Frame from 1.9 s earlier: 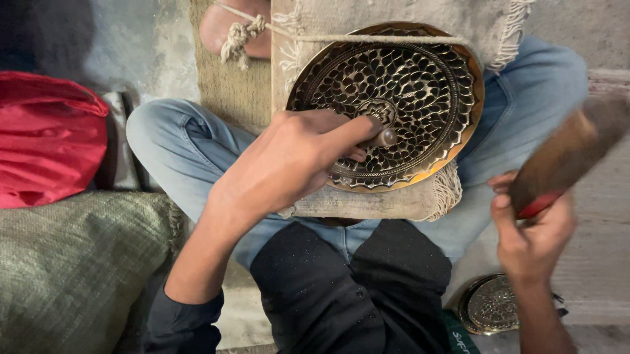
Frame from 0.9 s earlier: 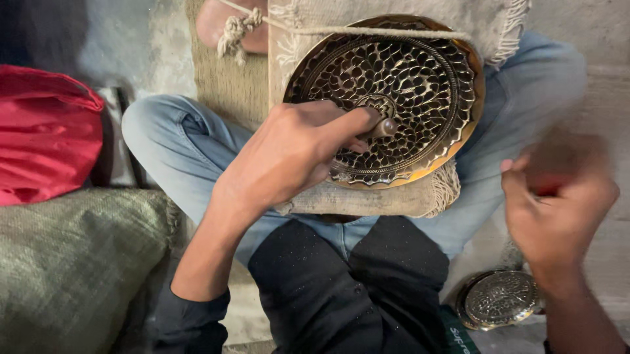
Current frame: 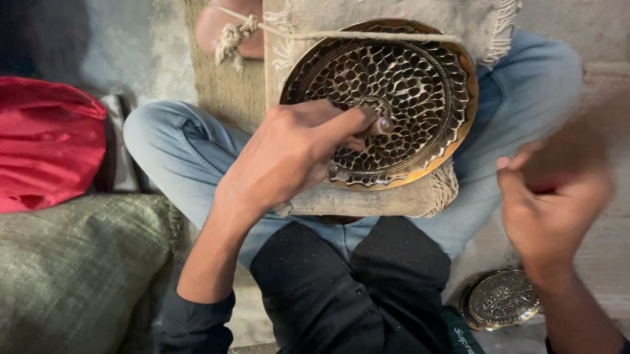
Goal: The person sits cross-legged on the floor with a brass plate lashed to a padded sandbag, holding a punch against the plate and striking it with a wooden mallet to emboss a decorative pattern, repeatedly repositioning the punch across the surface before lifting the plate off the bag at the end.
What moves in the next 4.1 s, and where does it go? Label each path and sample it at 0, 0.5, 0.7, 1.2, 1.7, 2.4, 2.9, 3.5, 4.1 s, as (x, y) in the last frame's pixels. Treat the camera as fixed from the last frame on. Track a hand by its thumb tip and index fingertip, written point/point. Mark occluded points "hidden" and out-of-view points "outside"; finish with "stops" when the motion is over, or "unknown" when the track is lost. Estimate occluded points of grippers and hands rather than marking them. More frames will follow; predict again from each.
wooden mallet with red tape: (576, 146) (465, 138) (465, 137) (575, 152) (512, 155) (571, 117) (488, 123) (469, 115) (601, 101)
metal punch: (378, 126) (375, 126) (376, 126) (380, 129) (379, 128) (357, 123) (360, 119) (360, 119) (365, 117)
left hand: (324, 153)/(358, 124) (324, 152)/(359, 120) (324, 157)/(355, 125) (322, 153)/(365, 120) (324, 148)/(366, 119) (313, 139)/(347, 107) (317, 146)/(349, 105) (317, 136)/(349, 103) (321, 140)/(349, 107)
right hand: (520, 159)/(545, 155) (507, 171)/(523, 169) (510, 169)/(523, 170) (506, 169)/(529, 172) (493, 167)/(517, 160) (536, 165)/(571, 152) (539, 138)/(548, 143) (527, 142)/(543, 129) (528, 140)/(554, 131)

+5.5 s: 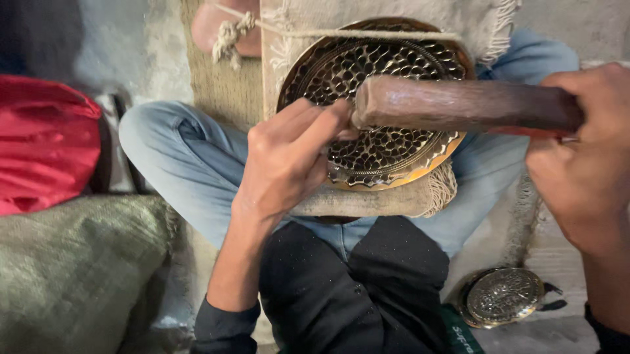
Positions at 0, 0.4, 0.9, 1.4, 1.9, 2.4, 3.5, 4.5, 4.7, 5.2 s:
wooden mallet with red tape: (468, 106) (464, 106) (606, 119) (477, 113) (581, 97) (601, 130) (607, 121) (593, 103) (556, 109) (588, 189)
metal punch: (354, 120) (354, 119) (370, 120) (368, 120) (369, 121) (247, 119) (383, 110) (382, 113) (383, 114) (306, 107)
left hand: (317, 137)/(345, 102) (319, 137)/(346, 102) (328, 128)/(357, 105) (326, 133)/(352, 107) (331, 130)/(357, 107) (278, 98)/(274, 92) (335, 129)/(366, 95) (335, 130)/(365, 95) (339, 131)/(362, 106) (326, 130)/(306, 91)
right hand: (536, 123)/(544, 119) (530, 121)/(540, 114) (550, 122)/(582, 96) (543, 116)/(559, 80) (527, 119)/(553, 98) (530, 135)/(575, 101) (543, 118)/(591, 84) (527, 123)/(546, 110) (522, 120)/(546, 101) (534, 180)/(573, 165)

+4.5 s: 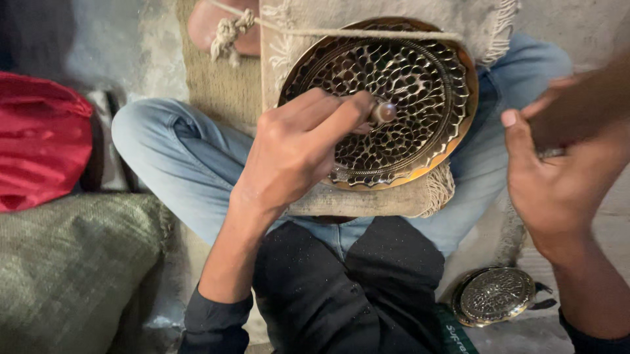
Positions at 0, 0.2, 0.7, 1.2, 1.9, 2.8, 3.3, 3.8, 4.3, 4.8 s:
wooden mallet with red tape: (586, 106) (550, 112) (579, 191) (583, 129) (473, 138) (594, 170) (602, 114) (486, 118) (584, 111) (494, 120)
metal punch: (380, 113) (381, 114) (305, 106) (387, 139) (378, 124) (374, 119) (382, 123) stops
left hand: (332, 130)/(363, 96) (336, 131)/(360, 106) (324, 130)/(305, 90) (345, 143)/(375, 120) (344, 139)/(369, 120) (328, 153)/(372, 105) (337, 133)/(370, 109) (335, 138)/(367, 109) (338, 131)/(369, 110) (336, 140)/(369, 112)
right hand: (522, 125)/(541, 112) (517, 122)/(540, 104) (527, 181)/(565, 167) (513, 176)/(559, 162) (524, 158)/(541, 150) (541, 157)/(575, 135) (548, 125)/(572, 110) (535, 124)/(551, 92) (524, 124)/(541, 108) (519, 123)/(537, 102)

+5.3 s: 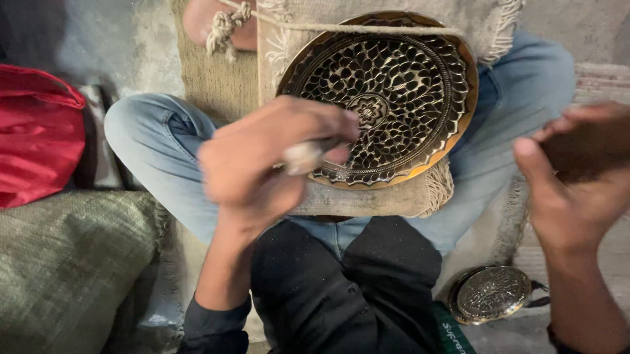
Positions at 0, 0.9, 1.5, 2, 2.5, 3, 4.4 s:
wooden mallet with red tape: (591, 149) (603, 157) (615, 124) (590, 113) (541, 105) (532, 113) (624, 138)
metal punch: (310, 153) (393, 136) (393, 129) (393, 127) (396, 125) (398, 123) (364, 142)
left hand: (337, 134)/(348, 113) (348, 147)/(381, 123) (338, 153)/(379, 117) (339, 144)/(379, 114) (347, 151)/(378, 117) (343, 146)/(381, 115) (343, 138)/(373, 113)
right hand: (517, 154)/(560, 136) (541, 162)/(568, 151) (560, 148)/(580, 140) (554, 130)/(579, 120) (552, 124)/(567, 125) (546, 128)/(561, 123) (526, 144)/(557, 139)

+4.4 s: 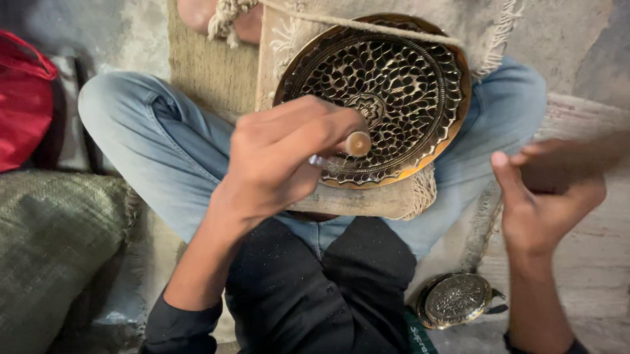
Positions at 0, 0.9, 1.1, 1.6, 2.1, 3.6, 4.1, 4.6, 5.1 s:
wooden mallet with red tape: (581, 162) (587, 129) (527, 132) (577, 125) (466, 129) (506, 89) (537, 67) (530, 73) (551, 73)
metal punch: (352, 144) (394, 134) (395, 135) (395, 132) (386, 133) (273, 23) (286, 16) (289, 6) (297, 14)
large embossed brass plate: (372, 101) (372, 101) (372, 101) (372, 101) (372, 101) (350, 106) (350, 108) (346, 108) (356, 109)
left hand: (332, 138)/(365, 115) (343, 143)/(386, 114) (337, 152)/(382, 122) (339, 147)/(378, 120) (348, 145)/(376, 130) (265, 42)/(277, 6) (275, 38)/outside (279, 39)/outside (291, 43)/(285, 4)
right hand: (498, 161)/(525, 158) (513, 143)/(545, 140) (510, 142)/(531, 143) (507, 136)/(525, 134) (512, 147)/(520, 143) (409, 161)/(430, 156) (425, 141)/(446, 132) (416, 132)/(439, 129) (427, 124)/(458, 120)

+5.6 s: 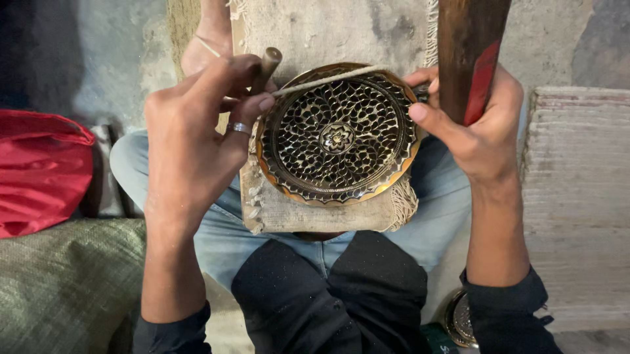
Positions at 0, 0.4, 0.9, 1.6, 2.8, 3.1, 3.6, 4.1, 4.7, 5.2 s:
wooden mallet with red tape: (471, 49) (470, 50) (535, 60) (572, 179) (424, 136) (411, 137) (455, 119) (475, 118) (407, 139) (482, 122)
metal punch: (264, 72) (257, 79) (249, 91) (389, 165) hidden hidden (387, 158) stops
knotted white rope: (305, 86) (304, 88) (309, 106) (309, 99) stops
left hand: (266, 97)/(256, 64) (263, 106)/(249, 74) (261, 110)/(244, 80) (340, 189)/(381, 161) (338, 185)/(376, 158) (341, 183)/(377, 161) (340, 187)/(378, 156) (339, 186)/(375, 160) (340, 186)/(375, 167) (340, 185)/(376, 165)
right hand: (412, 104)/(435, 91) (412, 110)/(437, 88) (443, 116)/(474, 97) (480, 171)/(496, 171) (458, 147)/(460, 134) (471, 136)/(474, 128) (462, 127)/(473, 126) (459, 138)/(478, 130) (467, 138)/(475, 132) (467, 131)/(491, 124)

